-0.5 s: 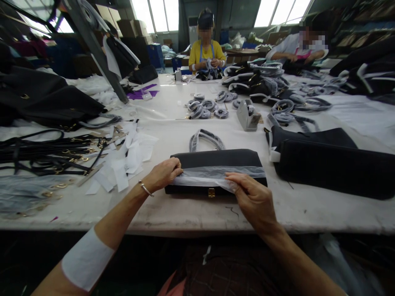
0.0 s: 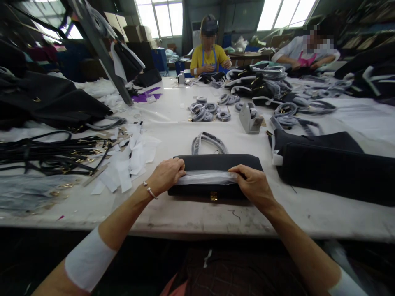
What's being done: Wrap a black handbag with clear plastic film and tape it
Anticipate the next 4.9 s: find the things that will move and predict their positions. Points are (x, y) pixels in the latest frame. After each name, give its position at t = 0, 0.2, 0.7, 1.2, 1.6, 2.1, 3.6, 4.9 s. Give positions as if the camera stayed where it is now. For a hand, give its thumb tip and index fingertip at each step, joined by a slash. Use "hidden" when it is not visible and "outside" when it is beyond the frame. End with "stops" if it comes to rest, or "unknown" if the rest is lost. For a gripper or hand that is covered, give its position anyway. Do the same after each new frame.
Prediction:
left hand: (183, 171)/(182, 172) (191, 171)/(196, 175) (203, 174)/(201, 174) (206, 178)/(203, 180) (206, 176)/(202, 180) (204, 172)/(203, 175) (203, 173)/(203, 174) (202, 173)/(194, 179)
right hand: (235, 173)/(228, 173) (235, 176)/(228, 176) (237, 175)/(231, 174) (236, 174)/(237, 170) (228, 177)/(230, 180) (226, 183)/(234, 188) (229, 172)/(233, 177) (234, 174)/(238, 181)

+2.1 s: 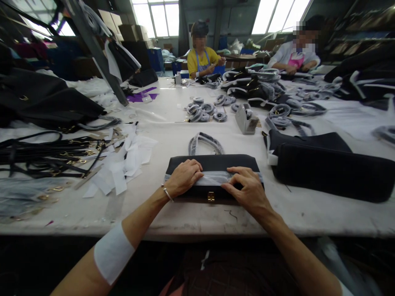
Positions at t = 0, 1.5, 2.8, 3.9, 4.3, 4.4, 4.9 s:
left hand: (202, 173)/(201, 176) (201, 174)/(201, 175) (200, 174)/(192, 179) (223, 206)/(225, 185) stops
right hand: (224, 184)/(231, 188) (227, 173)/(230, 178) (232, 174)/(235, 181) (236, 177)/(237, 179) (227, 197)/(228, 177) (246, 189)/(242, 175) (245, 191)/(245, 192)

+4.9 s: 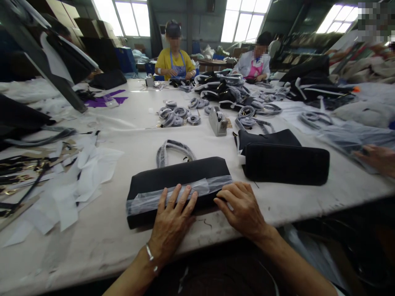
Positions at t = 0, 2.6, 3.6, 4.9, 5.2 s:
right hand: (215, 199)/(215, 200) (234, 129)/(234, 134) (196, 184)/(205, 189) (226, 132)/(230, 136) (234, 134)/(236, 136)

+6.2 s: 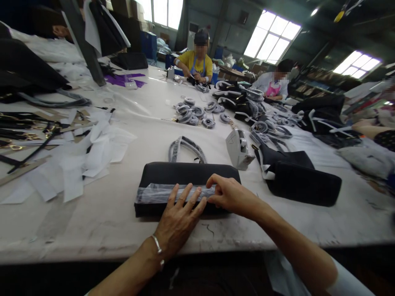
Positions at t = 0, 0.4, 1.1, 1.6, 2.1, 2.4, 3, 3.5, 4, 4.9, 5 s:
clear plastic film strip: (185, 194) (186, 193) (191, 194) (192, 192) (191, 193) (190, 192) (191, 192) (194, 195) (194, 195) (197, 189) (197, 189)
right hand: (211, 199)/(208, 190) (211, 193)/(220, 188) (224, 186)/(228, 169) (227, 200)/(231, 208) (231, 199)/(236, 208) (231, 194)/(236, 200) (240, 183)/(244, 179) (198, 174)/(202, 159) (239, 166)/(233, 169) (253, 169)/(247, 166) (256, 175)/(250, 173)

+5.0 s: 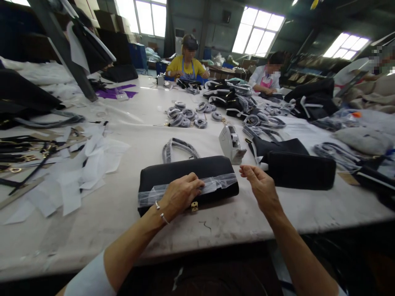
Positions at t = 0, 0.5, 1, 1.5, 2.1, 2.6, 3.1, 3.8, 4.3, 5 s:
left hand: (198, 190)/(204, 186) (199, 192)/(212, 189) (200, 190)/(207, 186) (188, 182)/(197, 178) (189, 181)/(196, 180) (196, 186)/(200, 187) (199, 192)/(202, 187) (198, 192)/(201, 186) (192, 190)/(200, 183) (160, 175)/(159, 163)
right hand: (244, 168)/(240, 167) (221, 188)/(224, 185) (216, 193)/(211, 187) (201, 212)/(205, 185) (210, 199)/(203, 190) (207, 195)/(207, 195) (213, 194)/(211, 198) (207, 189)/(204, 192) (220, 186)/(212, 175) (226, 148)/(221, 147)

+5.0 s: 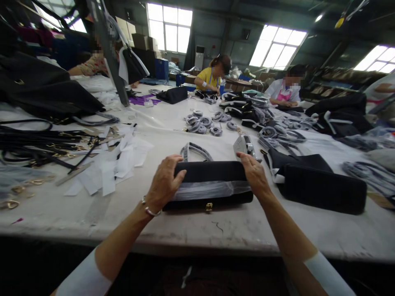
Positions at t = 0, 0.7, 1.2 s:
black handbag with gold clasp: (209, 184) (209, 192) (208, 201)
left hand: (183, 172)/(183, 162) (161, 188)/(171, 178) (179, 187)/(180, 180)
right hand: (243, 156)/(236, 154) (261, 180)/(255, 196) (220, 184)/(219, 187)

